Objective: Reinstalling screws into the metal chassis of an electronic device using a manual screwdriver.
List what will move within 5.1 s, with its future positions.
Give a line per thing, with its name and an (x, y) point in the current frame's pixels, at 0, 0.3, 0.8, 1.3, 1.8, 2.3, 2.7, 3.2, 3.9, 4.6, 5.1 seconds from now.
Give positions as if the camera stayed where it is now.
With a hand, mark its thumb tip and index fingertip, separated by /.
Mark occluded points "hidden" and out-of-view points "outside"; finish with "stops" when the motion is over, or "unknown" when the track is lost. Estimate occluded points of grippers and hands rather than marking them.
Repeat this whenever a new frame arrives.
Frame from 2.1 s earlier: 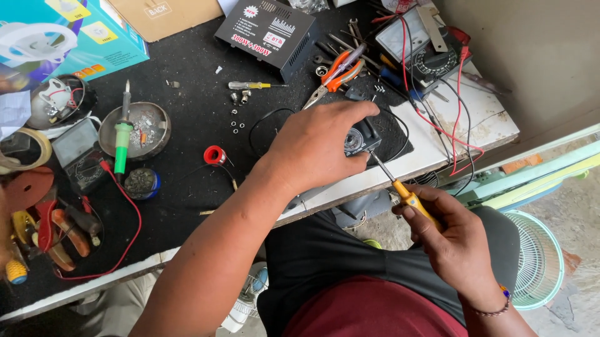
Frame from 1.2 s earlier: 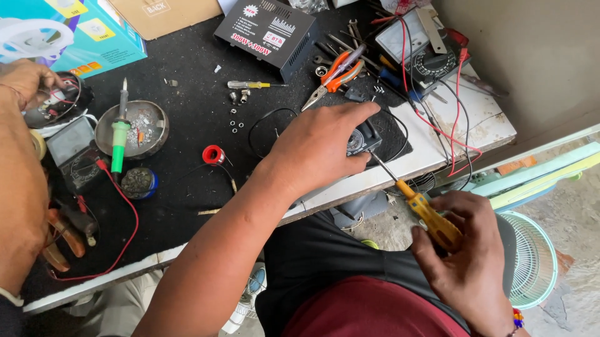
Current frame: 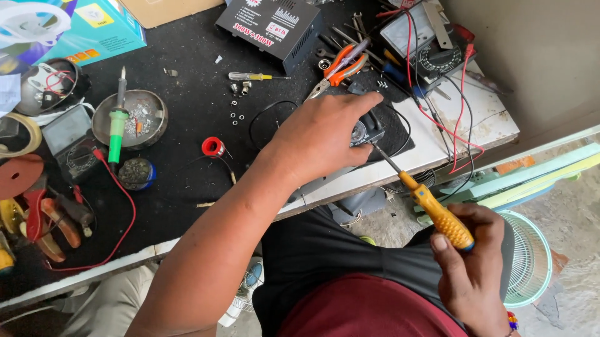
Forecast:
small black open amplifier chassis: (353, 137) (355, 138) (355, 138) (356, 142) (356, 140) (356, 138) (356, 137) (358, 142) (361, 141) (361, 144) (363, 146)
left hand: (367, 149)/(378, 99) (368, 149)/(379, 98) (369, 151)/(380, 101) (370, 153)/(380, 101) (370, 153)/(380, 101) (369, 149)/(379, 97) (371, 152)/(382, 102) (371, 156)/(381, 110) (372, 159)/(384, 109) stops
right hand: (444, 236)/(457, 212) (460, 227)/(437, 229) (456, 235)/(452, 215) (438, 243)/(457, 221) (453, 240)/(453, 221) (451, 229)/(438, 225) (425, 228)/(436, 200) (428, 229)/(429, 202) (416, 223)/(419, 192) (418, 216)/(423, 190) (428, 214)/(417, 209)

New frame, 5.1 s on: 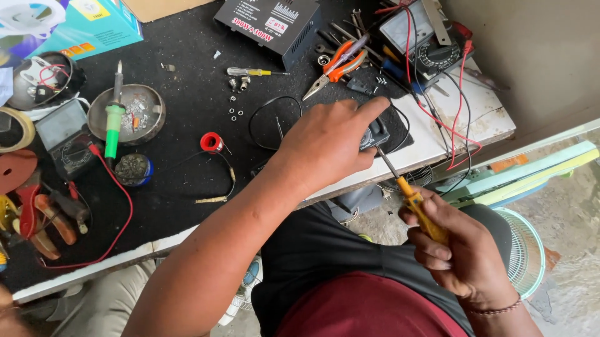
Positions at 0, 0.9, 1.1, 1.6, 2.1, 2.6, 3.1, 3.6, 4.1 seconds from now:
yellow-handled screwdriver: (414, 200) (416, 202) (423, 200) (422, 200) (419, 201) (415, 200) (413, 202) (466, 191) (414, 127)
small black open amplifier chassis: (361, 140) (362, 143) (363, 143) (364, 142) (364, 144) (365, 144) (365, 144) (372, 146) (346, 150)
left hand: (368, 156)/(381, 106) (367, 158)/(383, 106) (369, 160)/(383, 107) (369, 159)/(383, 104) (367, 160)/(383, 109) (369, 159)/(383, 106) (369, 161)/(386, 109) (378, 167)/(398, 93) (370, 181)/(353, 91)
right hand: (425, 208)/(414, 203) (430, 208)/(411, 198) (419, 215)/(435, 203) (419, 214)/(432, 202) (428, 202)/(416, 202) (411, 212)/(416, 189) (419, 207)/(406, 202) (446, 204)/(438, 190) (389, 136)/(394, 144)

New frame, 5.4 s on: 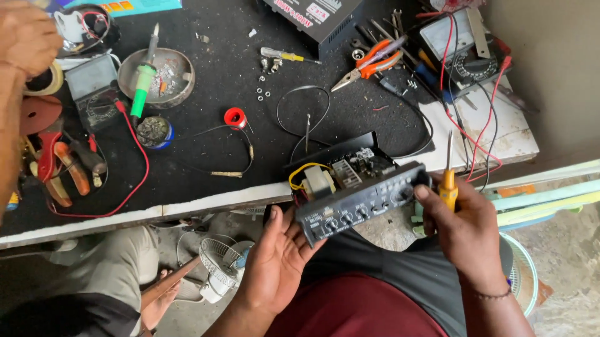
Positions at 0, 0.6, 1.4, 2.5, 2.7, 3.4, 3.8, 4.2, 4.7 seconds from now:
yellow-handled screwdriver: (448, 184) (439, 214) (397, 186) (378, 103) (382, 108) stops
small black open amplifier chassis: (352, 190) (347, 200) (340, 136) (332, 148) (330, 145) (343, 129) (346, 125) (349, 124) (353, 129)
left hand: (275, 212)/(306, 201) (316, 224)/(313, 197) (311, 131)/(299, 105) (307, 145)/(293, 118) (306, 145)/(292, 117) (280, 140)/(280, 109) (290, 148)/(282, 111) (297, 149)/(281, 112) (297, 151)/(288, 116)
right hand: (420, 192)/(423, 184) (417, 223)/(411, 215) (387, 200)/(384, 183) (400, 127)/(397, 103) (397, 147)/(395, 141) (405, 143)/(393, 118) (413, 141)/(393, 114) (418, 130)/(389, 104) (408, 149)/(402, 155)

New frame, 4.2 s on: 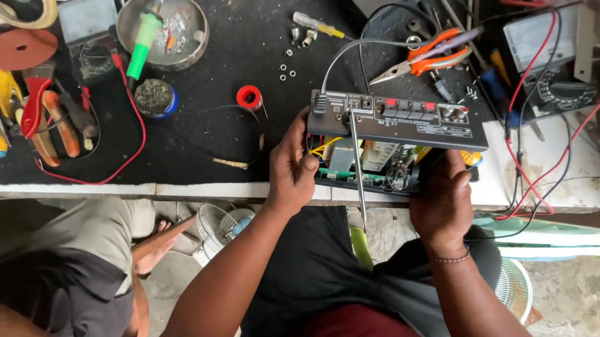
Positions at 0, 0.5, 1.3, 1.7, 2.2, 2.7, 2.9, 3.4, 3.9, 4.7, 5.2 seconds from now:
small black open amplifier chassis: (386, 142) (388, 147) (380, 139) (376, 136) (367, 132) (359, 121) (357, 126) (363, 130) stops
left hand: (315, 163)/(304, 109) (314, 170)/(312, 115) (322, 161)/(303, 110) (308, 137)/(309, 101) (318, 135)/(301, 96) (313, 153)/(297, 99) (322, 164)/(295, 106) (332, 168)/(316, 116) (343, 178)/(335, 154) (380, 186)/(376, 163) (384, 182)/(372, 159)
right hand: (473, 172)/(442, 124) (449, 182)/(439, 186) (429, 190)/(444, 141) (426, 181)/(443, 131) (432, 170)/(438, 134) (429, 167)/(425, 128) (421, 172)/(424, 140) (398, 190)/(406, 180) (397, 205)/(410, 179) (403, 171)/(401, 175) (412, 170)/(413, 179)

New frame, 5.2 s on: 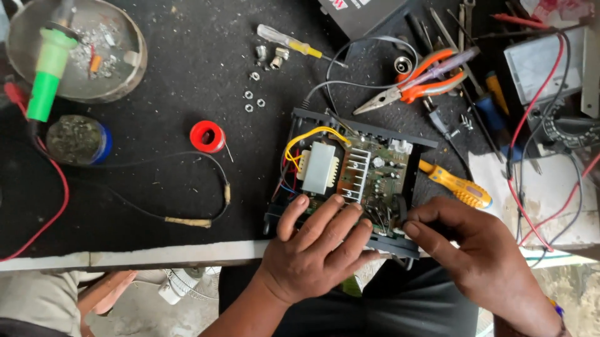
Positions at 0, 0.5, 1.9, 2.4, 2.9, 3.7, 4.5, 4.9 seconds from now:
small black open amplifier chassis: (347, 182) (347, 182) (346, 182) (345, 180) (344, 181) (341, 182) (348, 190) (348, 231)
left hand: (382, 253)/(366, 226) (384, 264)/(363, 234) (374, 252)/(363, 219) (373, 250)/(361, 218) (374, 251)/(363, 212) (366, 254)/(363, 219) (335, 279)/(337, 244) (327, 295)/(311, 259)
right hand: (410, 227)/(411, 236) (418, 232)/(409, 199) (395, 226)/(392, 222) (423, 225)/(383, 228) (406, 232)/(388, 234) (402, 280)/(407, 236) (420, 168)/(420, 136) (444, 218)/(444, 199)

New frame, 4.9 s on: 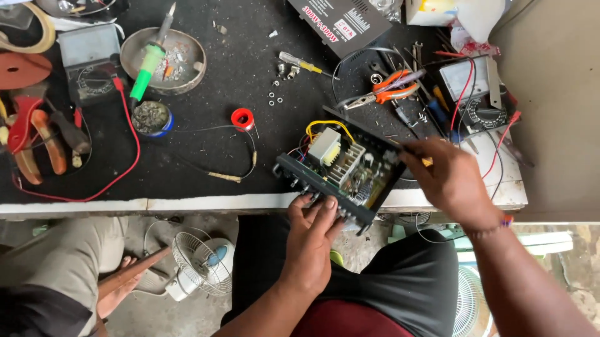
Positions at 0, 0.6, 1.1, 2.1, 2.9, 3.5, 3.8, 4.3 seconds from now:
small black open amplifier chassis: (341, 168) (342, 203) (350, 163) (342, 152) (331, 148) stops
left hand: (328, 204)/(315, 196) (332, 239)/(302, 214) (329, 181)/(306, 150) (291, 169)/(300, 152) (288, 177)/(300, 155) stops
right hand: (403, 156)/(403, 147) (402, 229)/(406, 222) (385, 209)/(398, 200) (351, 190)/(352, 180) (321, 178)/(320, 171) (323, 174)/(328, 179) (325, 173)/(331, 176) (323, 173)/(331, 173)

